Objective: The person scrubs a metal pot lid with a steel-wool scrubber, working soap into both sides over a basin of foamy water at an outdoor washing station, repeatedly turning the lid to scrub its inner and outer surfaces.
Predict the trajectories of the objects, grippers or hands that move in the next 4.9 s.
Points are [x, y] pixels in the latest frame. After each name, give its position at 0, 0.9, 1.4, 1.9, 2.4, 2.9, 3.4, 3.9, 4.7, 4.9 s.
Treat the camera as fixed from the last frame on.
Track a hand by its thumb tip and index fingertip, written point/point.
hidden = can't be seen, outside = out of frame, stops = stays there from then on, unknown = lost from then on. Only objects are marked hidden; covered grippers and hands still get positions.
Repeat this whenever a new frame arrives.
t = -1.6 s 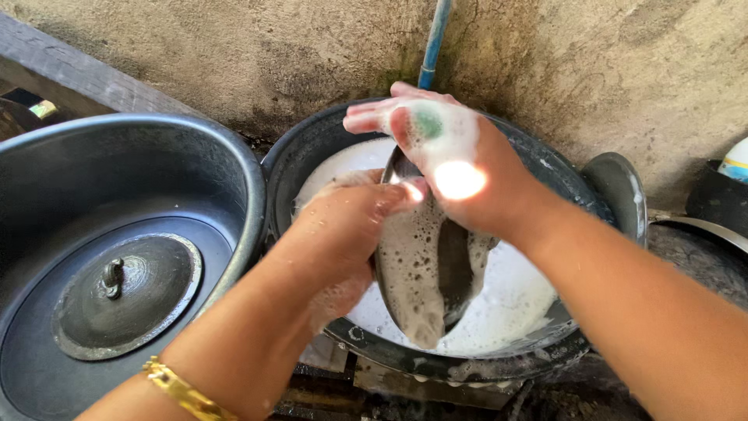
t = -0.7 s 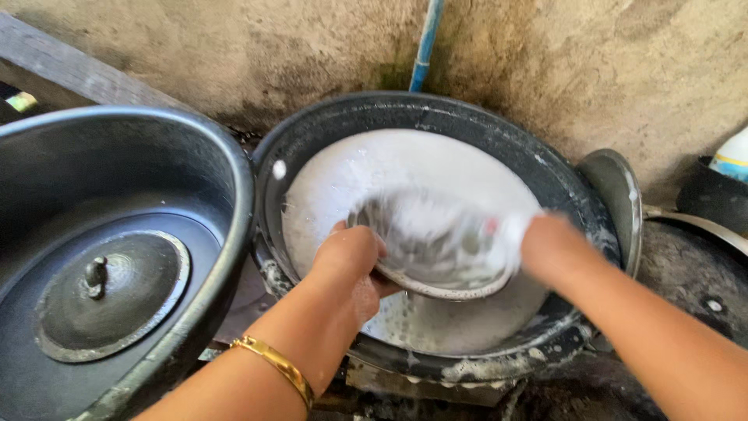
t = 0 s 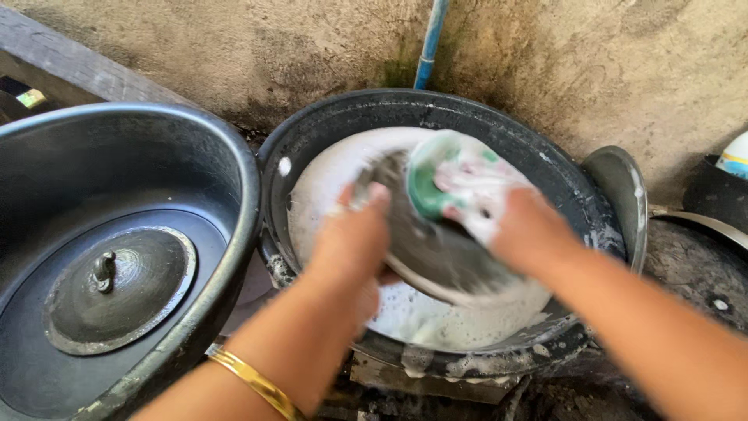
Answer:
soapy metal pot lid: [444, 234] [481, 252] [437, 196] [345, 187] [424, 231] [443, 230] [451, 199] [459, 165] [399, 82] [431, 246]
green scouring pad: [435, 175] [423, 179] [558, 151] [426, 289] [433, 165] [465, 117] [546, 109] [578, 112] [402, 187] [472, 98]
left hand: [380, 187]/[370, 183] [396, 202]/[398, 194] [375, 197]/[392, 215] [324, 158]/[335, 151] [414, 183]/[422, 168] [444, 194]/[459, 164] [427, 194]/[448, 175] [422, 149]/[449, 128] [339, 63]/[411, 76] [417, 174]/[437, 204]
right hand: [442, 213]/[429, 210] [426, 227]/[424, 213] [503, 147]/[498, 144] [448, 319]/[444, 304] [436, 139]/[437, 110] [465, 119]/[474, 105] [496, 100]/[482, 81] [547, 105]/[529, 111] [370, 180]/[424, 98] [449, 121]/[442, 143]

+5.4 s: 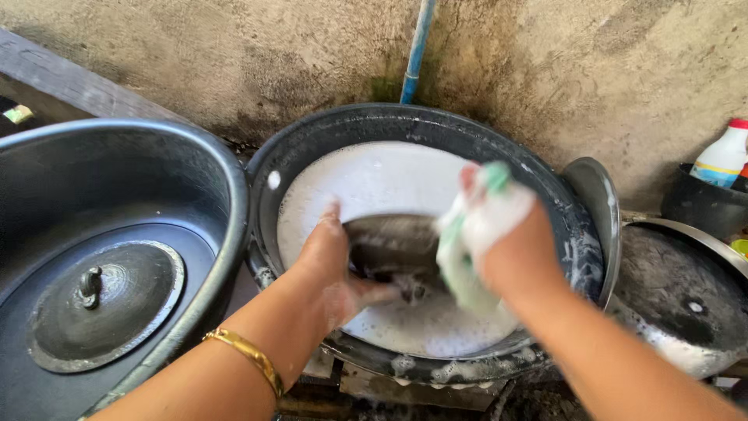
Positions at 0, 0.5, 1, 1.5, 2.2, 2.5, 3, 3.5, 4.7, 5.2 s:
soapy metal pot lid: [397, 251] [430, 237] [415, 245] [435, 231] [409, 226] [436, 199] [359, 219] [419, 249] [427, 230] [443, 219]
green scouring pad: [470, 240] [405, 216] [393, 257] [417, 248] [437, 251] [544, 140] [434, 286] [400, 144] [472, 134] [514, 127]
left hand: [329, 219]/[340, 248] [360, 221]/[357, 208] [355, 221]/[334, 208] [391, 226]/[395, 226] [400, 203]/[412, 219] [360, 168]/[401, 179] [338, 200]/[335, 205] [410, 178]/[423, 176] [425, 198]/[441, 186] [435, 214]/[457, 194]
right hand: [468, 186]/[460, 193] [404, 212]/[412, 234] [443, 273]/[415, 263] [441, 267]/[417, 256] [422, 280]/[431, 275] [525, 162]/[512, 174] [452, 295]/[453, 291] [402, 172]/[416, 131] [456, 96]/[440, 124] [518, 99]/[488, 112]

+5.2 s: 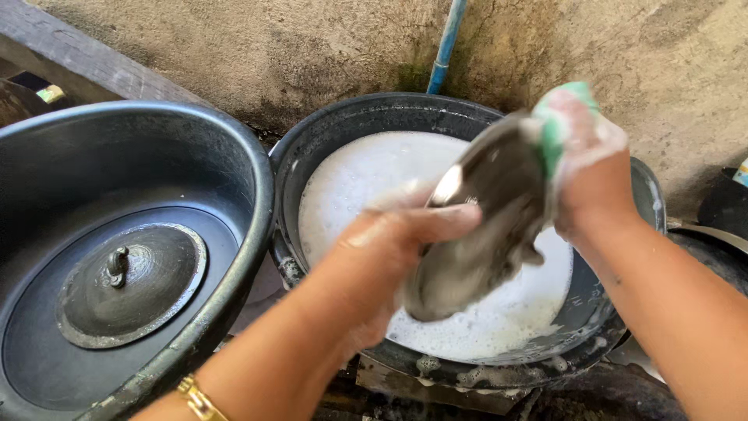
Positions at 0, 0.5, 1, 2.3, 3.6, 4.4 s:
soapy metal pot lid: [482, 219] [423, 242] [404, 170] [430, 218] [395, 173] [659, 419]
green scouring pad: [559, 123] [437, 167] [385, 209] [482, 237] [454, 322] [454, 322]
left hand: [475, 213]/[497, 192] [404, 158]/[434, 177] [361, 198]/[402, 199] [368, 212]/[375, 201] [363, 161]/[365, 140] [576, 414]/[554, 353]
right hand: [565, 92]/[529, 106] [448, 199]/[432, 163] [362, 220]/[381, 162] [474, 254]/[452, 230] outside/[639, 420] outside/[596, 400]

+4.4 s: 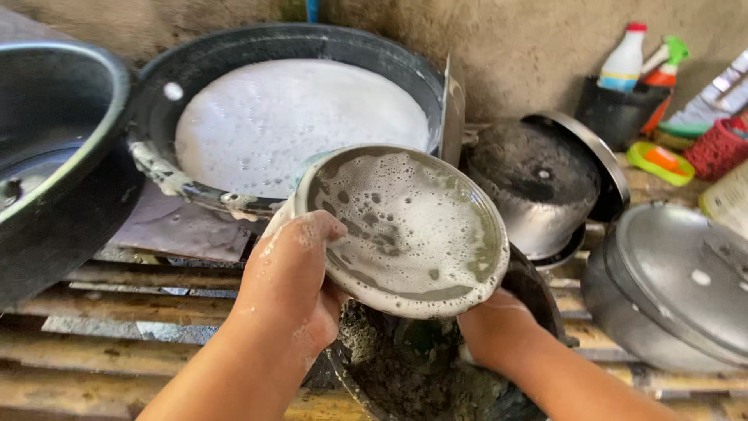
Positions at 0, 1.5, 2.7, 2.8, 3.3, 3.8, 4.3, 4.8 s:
soapy metal pot lid: [403, 229] [421, 299] [431, 340] [462, 332] [473, 338] [482, 310] [451, 339] [387, 300]
steel-wool scrubber: hidden [473, 194] [468, 225] [535, 213] [518, 215] [585, 218] [516, 200] [504, 304]
left hand: [335, 221]/[337, 195] [384, 269]/[398, 270] [444, 280]/[481, 232] [445, 283]/[474, 224] [444, 298]/[459, 269] [454, 300]/[474, 262] [436, 304]/[468, 246] [351, 303]/[360, 230]
right hand: [473, 346]/[467, 298] [444, 176]/[471, 159] [472, 217]/[497, 195] [517, 228]/[542, 204] [492, 214]/[518, 179] [554, 174]/[570, 158] [512, 190]/[534, 168] [475, 311]/[496, 284]

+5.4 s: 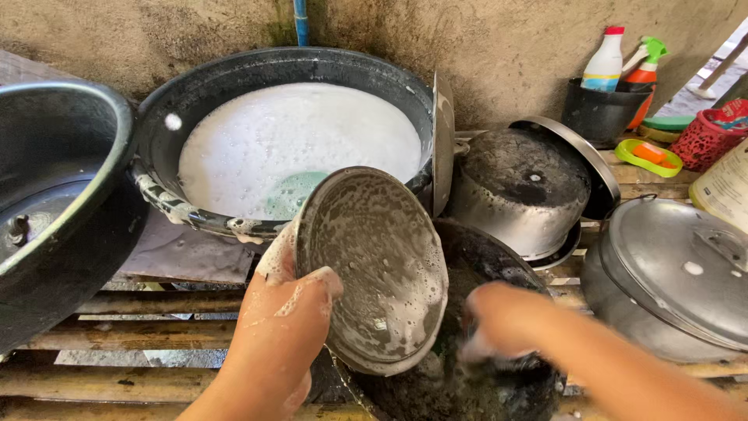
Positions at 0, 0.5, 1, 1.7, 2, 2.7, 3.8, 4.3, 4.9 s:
soapy metal pot lid: [370, 269] [500, 275] [508, 265] [525, 289] [570, 323] [594, 243] [530, 297] [554, 305] [545, 302]
steel-wool scrubber: [470, 320] [505, 136] [549, 139] [603, 164] [557, 176] [578, 169] [499, 188] [561, 174] [553, 176]
left hand: [334, 290]/[335, 221] [459, 253]/[469, 163] [484, 248]/[496, 168] [500, 277]/[496, 241] [518, 277]/[536, 178] [561, 305]/[572, 192] [504, 268]/[490, 181] [542, 295]/[539, 193] [531, 305]/[537, 213]
right hand: [480, 365]/[488, 340] [470, 146]/[490, 112] [524, 113]/[517, 98] [552, 148]/[539, 125] [534, 160]/[524, 147] [563, 145]/[566, 140] [477, 185]/[498, 136] [540, 176]/[525, 135] [529, 161]/[512, 162]

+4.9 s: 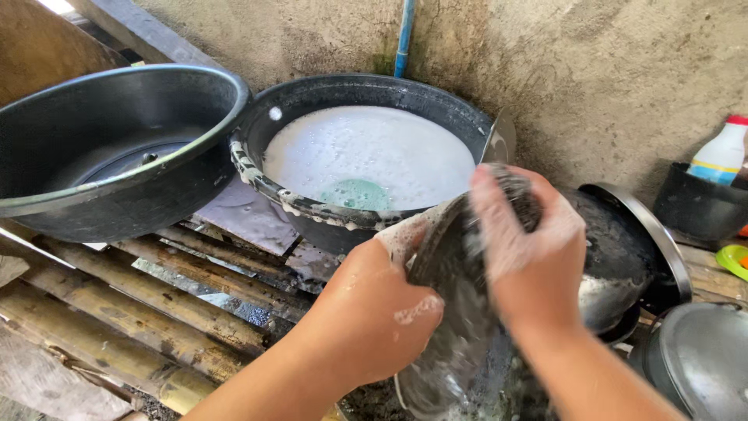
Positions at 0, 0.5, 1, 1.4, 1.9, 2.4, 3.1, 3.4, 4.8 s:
soapy metal pot lid: [456, 304] [446, 307] [446, 316] [455, 321] [465, 302] [448, 298] [455, 299] [452, 283] [458, 285]
steel-wool scrubber: [508, 205] [480, 196] [472, 201] [464, 199] [517, 193] [524, 207] [521, 192] [515, 190] [511, 244]
left hand: [438, 299]/[477, 230] [430, 274]/[464, 203] [414, 282]/[429, 246] [429, 280]/[448, 205] [429, 297]/[441, 263] [416, 298]/[443, 217] [435, 286]/[472, 193] [441, 287]/[479, 193] [429, 308]/[464, 244]
right hand: [479, 183]/[483, 188] [467, 198]/[474, 180] [453, 191]/[458, 172] [447, 181]/[454, 160] [474, 190]/[472, 171] [494, 174]/[485, 163] [480, 155]/[484, 138] [494, 190]/[502, 165] [503, 156]/[485, 161]

